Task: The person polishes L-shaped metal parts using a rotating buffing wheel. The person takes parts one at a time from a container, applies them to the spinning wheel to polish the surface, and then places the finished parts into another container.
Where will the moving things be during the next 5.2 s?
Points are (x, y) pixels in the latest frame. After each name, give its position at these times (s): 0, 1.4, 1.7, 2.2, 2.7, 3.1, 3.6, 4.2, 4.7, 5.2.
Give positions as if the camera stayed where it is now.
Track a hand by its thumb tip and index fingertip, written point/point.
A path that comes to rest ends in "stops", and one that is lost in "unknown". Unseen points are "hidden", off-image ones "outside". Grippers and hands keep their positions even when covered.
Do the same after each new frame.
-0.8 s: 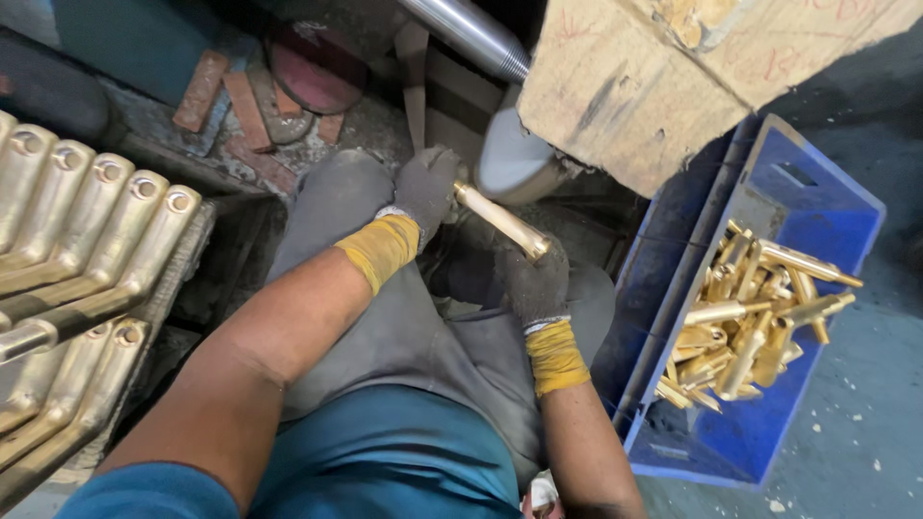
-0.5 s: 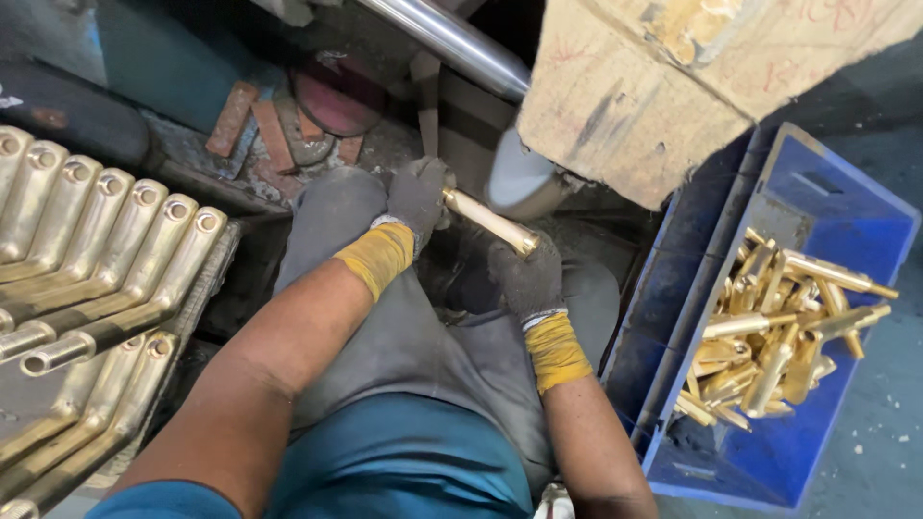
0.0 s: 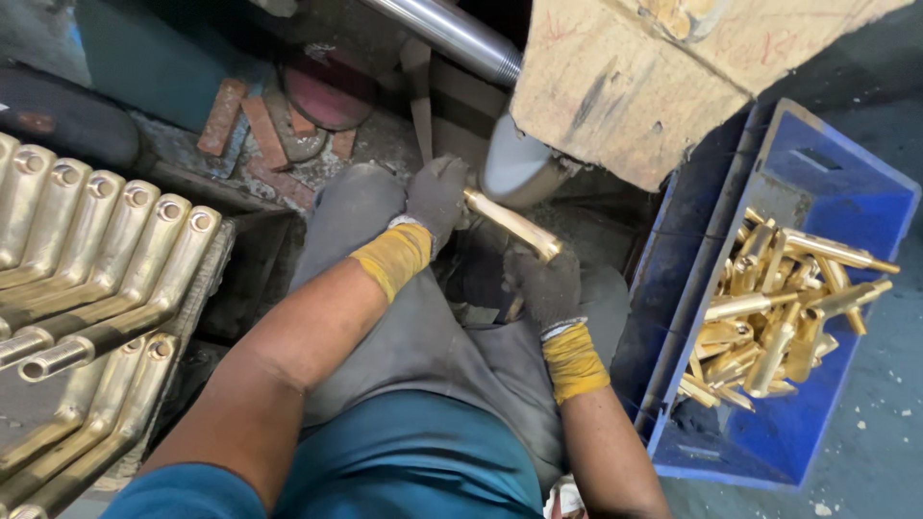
L-shaped brass part: (518, 226) (519, 225) (511, 228) (504, 221) (489, 219) (511, 225) (487, 218) (517, 231) (509, 225) (489, 210)
left hand: (463, 160)/(471, 165) (463, 160)/(469, 163) (457, 163)/(462, 158) (449, 154)/(457, 156) (432, 156)/(435, 150) (458, 157)/(464, 158) (429, 156)/(432, 150) (465, 165)/(469, 166) (455, 160)/(456, 155) (432, 143)/(436, 139)
right hand: (518, 251)/(507, 255) (514, 258)/(515, 245) (503, 261)/(505, 245) (502, 255)/(502, 242) (484, 253)/(486, 235) (510, 258)/(500, 253) (492, 253)/(486, 237) (529, 259)/(513, 256) (521, 252)/(508, 248) (504, 240)/(489, 233)

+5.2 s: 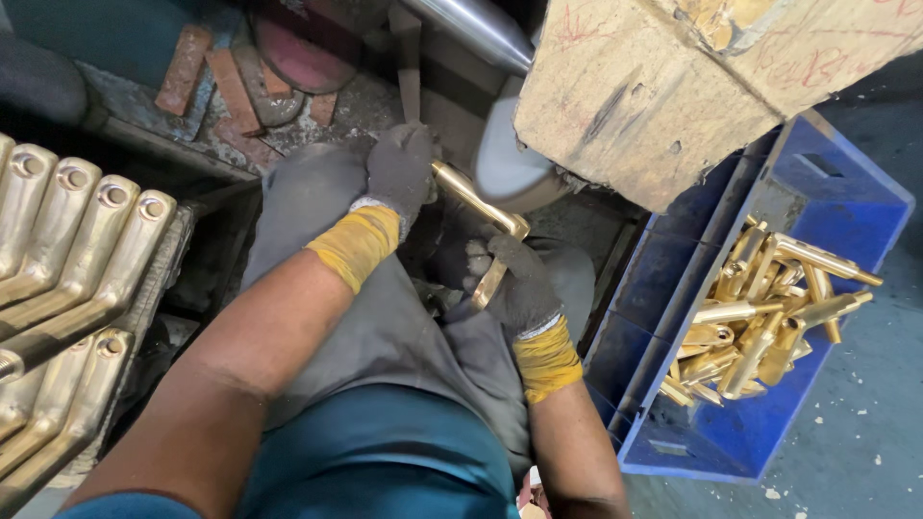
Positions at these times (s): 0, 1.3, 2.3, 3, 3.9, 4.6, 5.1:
L-shaped brass part: (485, 206) (550, 394) (514, 404) (534, 261) (510, 236) (507, 270) (474, 294)
dirty gray polishing rag: hidden (565, 245) (608, 294) (453, 248) (449, 221) (454, 240) (394, 254)
left hand: (426, 131)/(430, 125) (572, 266)/(584, 212) (610, 312)/(629, 263) (485, 199)/(482, 218) (462, 168)/(462, 163) (470, 197)/(474, 224) (417, 214)/(425, 221)
right hand: (500, 241)/(484, 231) (460, 486)/(479, 463) (468, 461)/(480, 440) (562, 253)/(576, 260) (501, 289)/(507, 270) (501, 324)/(504, 291) (554, 351)/(586, 324)

